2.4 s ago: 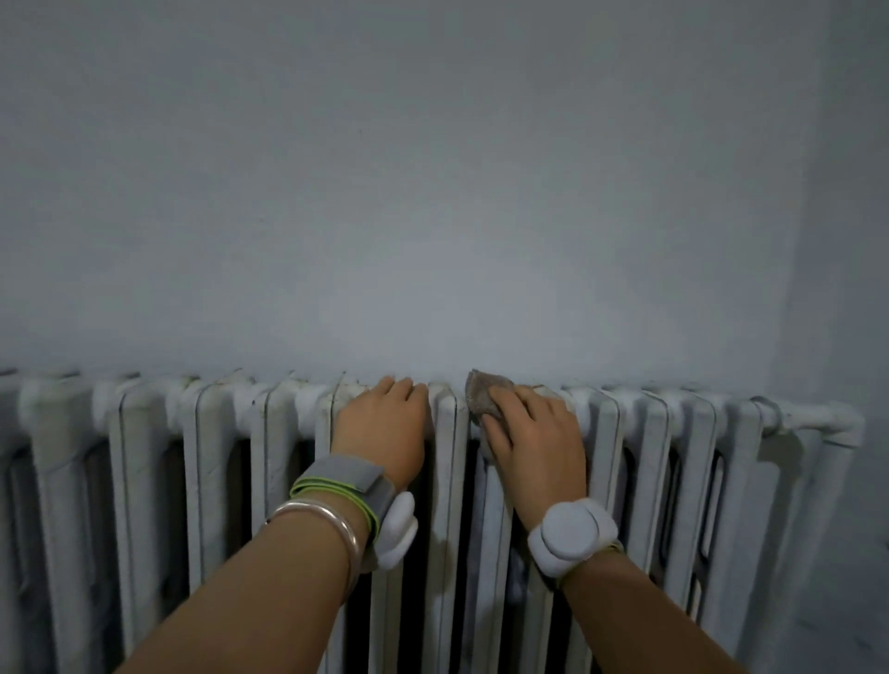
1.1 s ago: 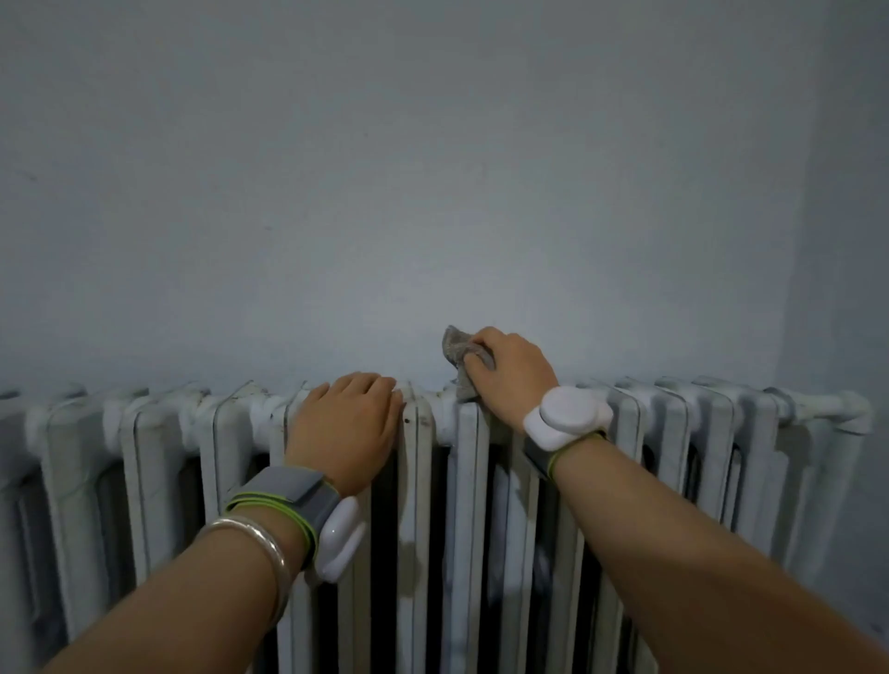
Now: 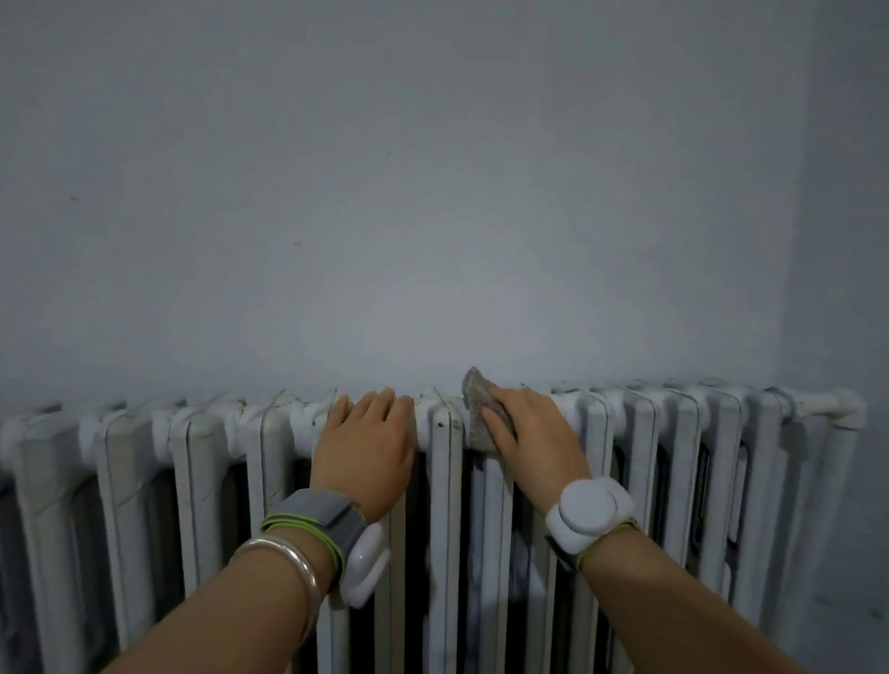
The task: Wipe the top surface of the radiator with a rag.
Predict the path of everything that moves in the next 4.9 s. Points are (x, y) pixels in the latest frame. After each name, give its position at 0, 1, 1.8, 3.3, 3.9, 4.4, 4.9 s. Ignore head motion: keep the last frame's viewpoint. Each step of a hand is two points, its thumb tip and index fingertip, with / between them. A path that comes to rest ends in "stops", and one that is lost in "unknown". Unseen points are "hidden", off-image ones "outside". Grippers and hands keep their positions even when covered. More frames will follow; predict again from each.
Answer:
gray-brown rag: (481, 403) (492, 501) (464, 388) (496, 466) (418, 389) (421, 402) (435, 426)
left hand: (400, 442)/(396, 426) (394, 447)/(399, 411) (395, 456)/(398, 412) (391, 469)/(394, 424) (349, 422)/(350, 401) stops
right hand: (486, 412)/(489, 399) (505, 519)/(493, 503) (474, 378)/(476, 386) (490, 474)/(491, 459) (428, 372)/(436, 396) (434, 388)/(442, 409) (435, 444)/(434, 419)

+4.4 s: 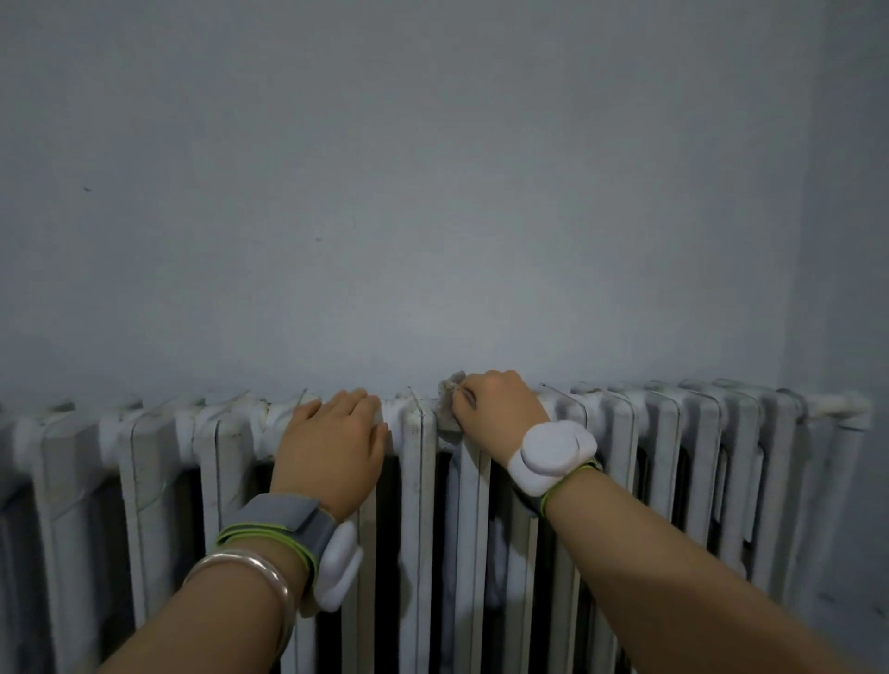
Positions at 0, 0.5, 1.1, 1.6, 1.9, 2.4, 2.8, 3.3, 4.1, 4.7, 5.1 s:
gray-brown rag: (450, 402) (468, 426) (477, 532) (454, 376) (447, 391) (453, 410) (470, 457) (474, 442) (384, 394) (403, 418) (414, 478)
left hand: (383, 422)/(376, 403) (379, 423)/(377, 400) (380, 422)/(378, 407) (375, 448)/(368, 428) (371, 451)/(366, 432) (380, 435)/(375, 404) (381, 437)/(376, 401) (349, 424)/(356, 397) (308, 424)/(297, 412) (307, 425)/(301, 410) (312, 421)/(303, 398)
right hand: (463, 387)/(470, 409) (467, 444)/(467, 418) (472, 535)/(465, 528) (467, 362)/(459, 358) (457, 379)/(454, 390) (461, 401)/(459, 399) (467, 475)/(471, 438) (469, 448)/(472, 431) (399, 380)/(402, 394) (407, 435)/(408, 408) (406, 508)/(418, 466)

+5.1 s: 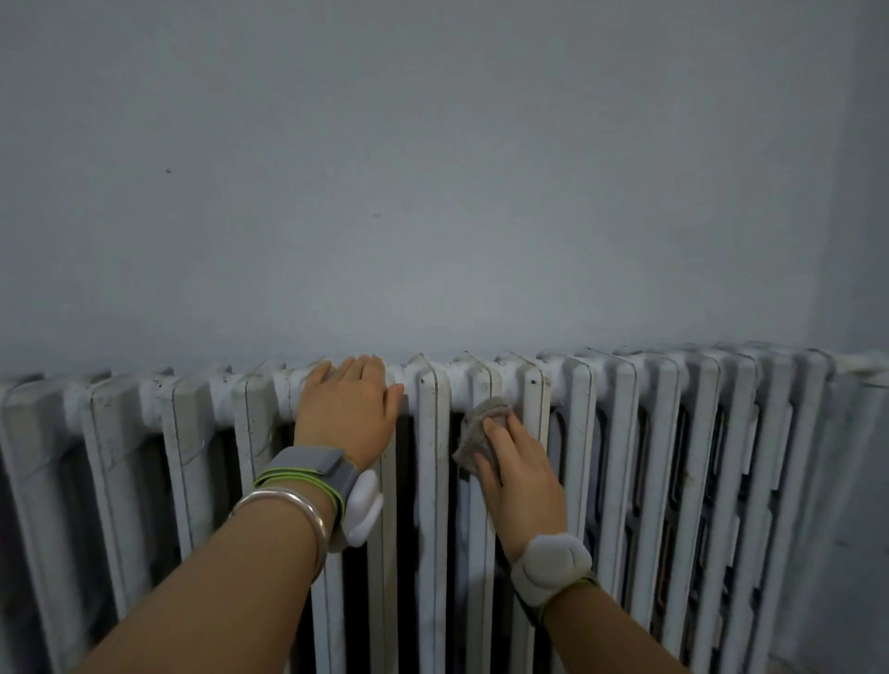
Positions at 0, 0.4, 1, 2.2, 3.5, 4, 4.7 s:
gray-brown rag: (482, 431) (490, 470) (446, 355) (479, 434) (400, 357) (413, 366) (427, 459)
left hand: (395, 380)/(378, 361) (396, 383)/(375, 365) (393, 384)/(373, 368) (395, 388)/(378, 380) (339, 388)/(332, 367) stops
right hand: (476, 457)/(485, 421) (478, 482)/(480, 464) (459, 343)/(459, 352) (476, 453)/(484, 417) (409, 349)/(409, 355) (421, 363)/(413, 363) (420, 474)/(419, 460)

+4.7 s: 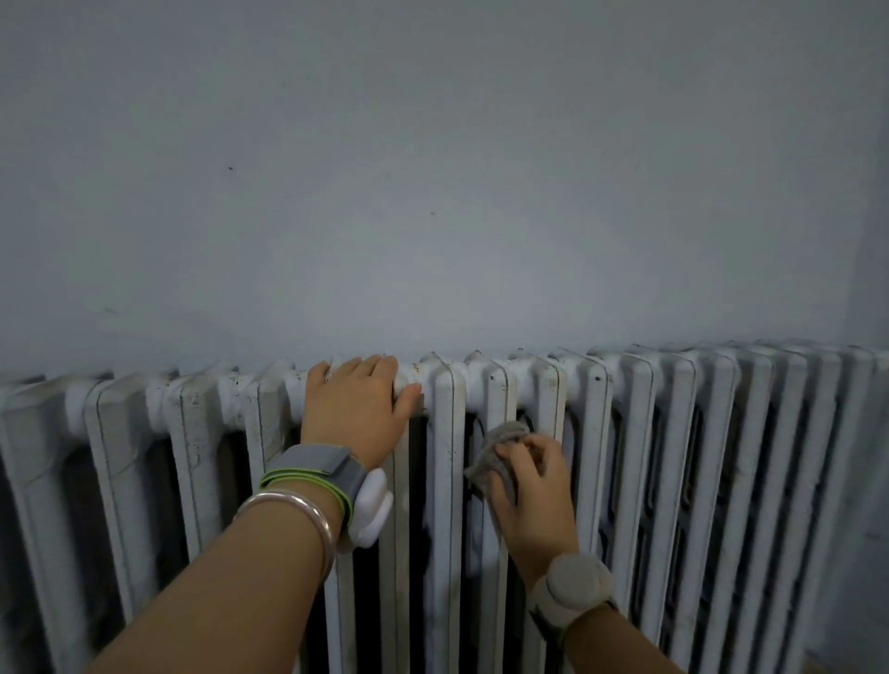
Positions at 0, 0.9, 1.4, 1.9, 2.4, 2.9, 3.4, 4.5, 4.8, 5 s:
gray-brown rag: (496, 456) (461, 352) (477, 366) (498, 388) (500, 459) (434, 342) (416, 354) (437, 491) (456, 384) (425, 319)
left hand: (415, 382)/(398, 366) (414, 383)/(394, 366) (415, 380)/(393, 367) (408, 383)/(389, 376) (381, 374)/(375, 374) (339, 382)/(336, 371) (339, 382)/(332, 372) (346, 379)/(333, 375) (337, 380)/(330, 374) (338, 382)/(329, 384)
right hand: (489, 470)/(489, 456) (471, 346)/(469, 350) (489, 360)/(479, 356) (494, 411)/(497, 385) (497, 466)/(496, 442) (440, 329)/(440, 317) (427, 347)/(427, 356) (430, 484)/(441, 478) (453, 380)/(465, 352) (432, 321)/(437, 293)

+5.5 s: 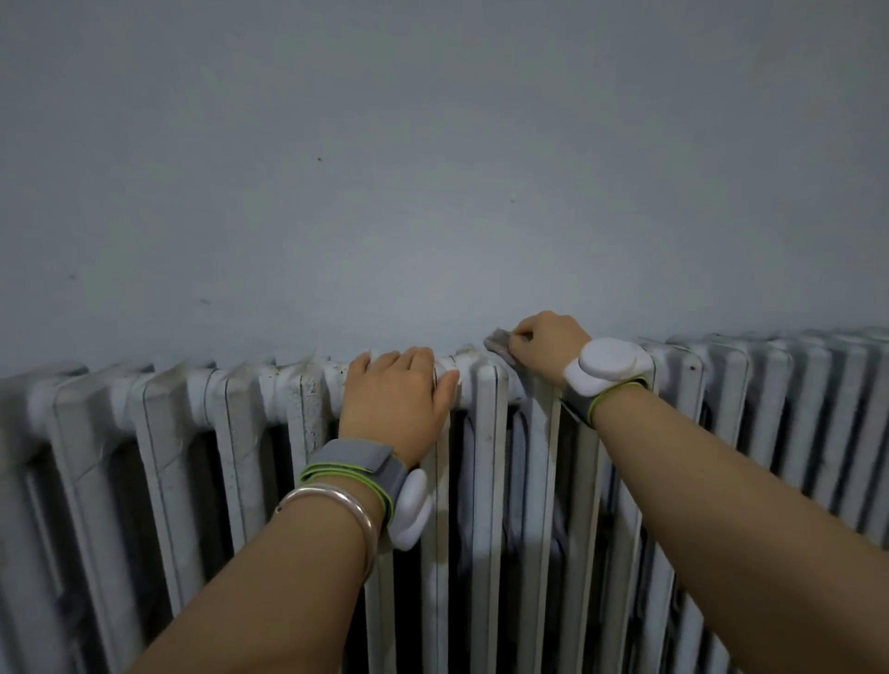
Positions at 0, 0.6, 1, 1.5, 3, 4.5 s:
gray-brown rag: (499, 343) (529, 361) (539, 426) (555, 418) (489, 386) (452, 345)
left hand: (451, 373)/(429, 365) (454, 370)/(430, 365) (453, 368)/(431, 362) (435, 354)/(422, 380) (390, 366)/(380, 361) (390, 367)/(378, 371)
right hand: (519, 338)/(515, 354) (536, 371)/(535, 353) (532, 438)/(541, 417) (547, 418)/(551, 396) (489, 407)/(491, 367) (467, 339)/(466, 346)

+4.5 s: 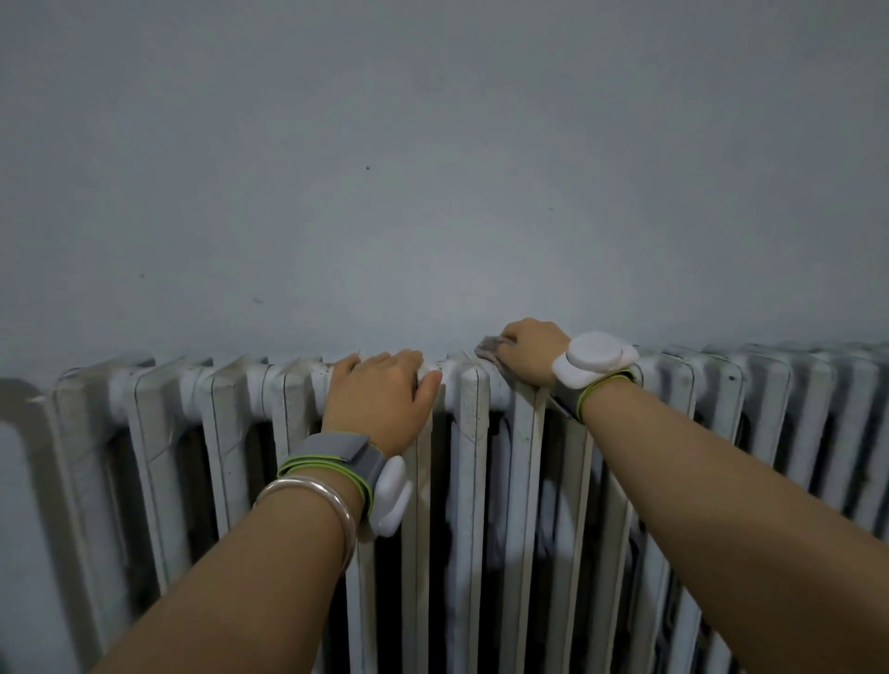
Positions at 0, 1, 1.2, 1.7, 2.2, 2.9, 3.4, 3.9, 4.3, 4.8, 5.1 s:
gray-brown rag: (489, 349) (524, 391) (529, 416) (548, 449) (445, 324) (440, 360) (467, 385) (464, 472) (473, 356) (438, 347) (443, 352)
left hand: (433, 368)/(419, 371) (431, 366)/(416, 366) (432, 367)/(417, 366) (428, 362)/(415, 379) (369, 372)/(355, 376) (369, 369)/(353, 375) (368, 370)/(352, 368) (367, 370)/(352, 374) (366, 370)/(351, 378) (370, 370)/(357, 363) (368, 370)/(354, 367)
right hand: (504, 343)/(502, 350) (520, 410)/(533, 369) (520, 434)/(539, 397) (537, 450)/(528, 446) (455, 320)/(452, 309) (461, 355)/(460, 359) (469, 409)/(468, 377) (459, 490)/(458, 473) (475, 356)/(476, 335) (450, 344)/(451, 347) (457, 345)/(459, 354)

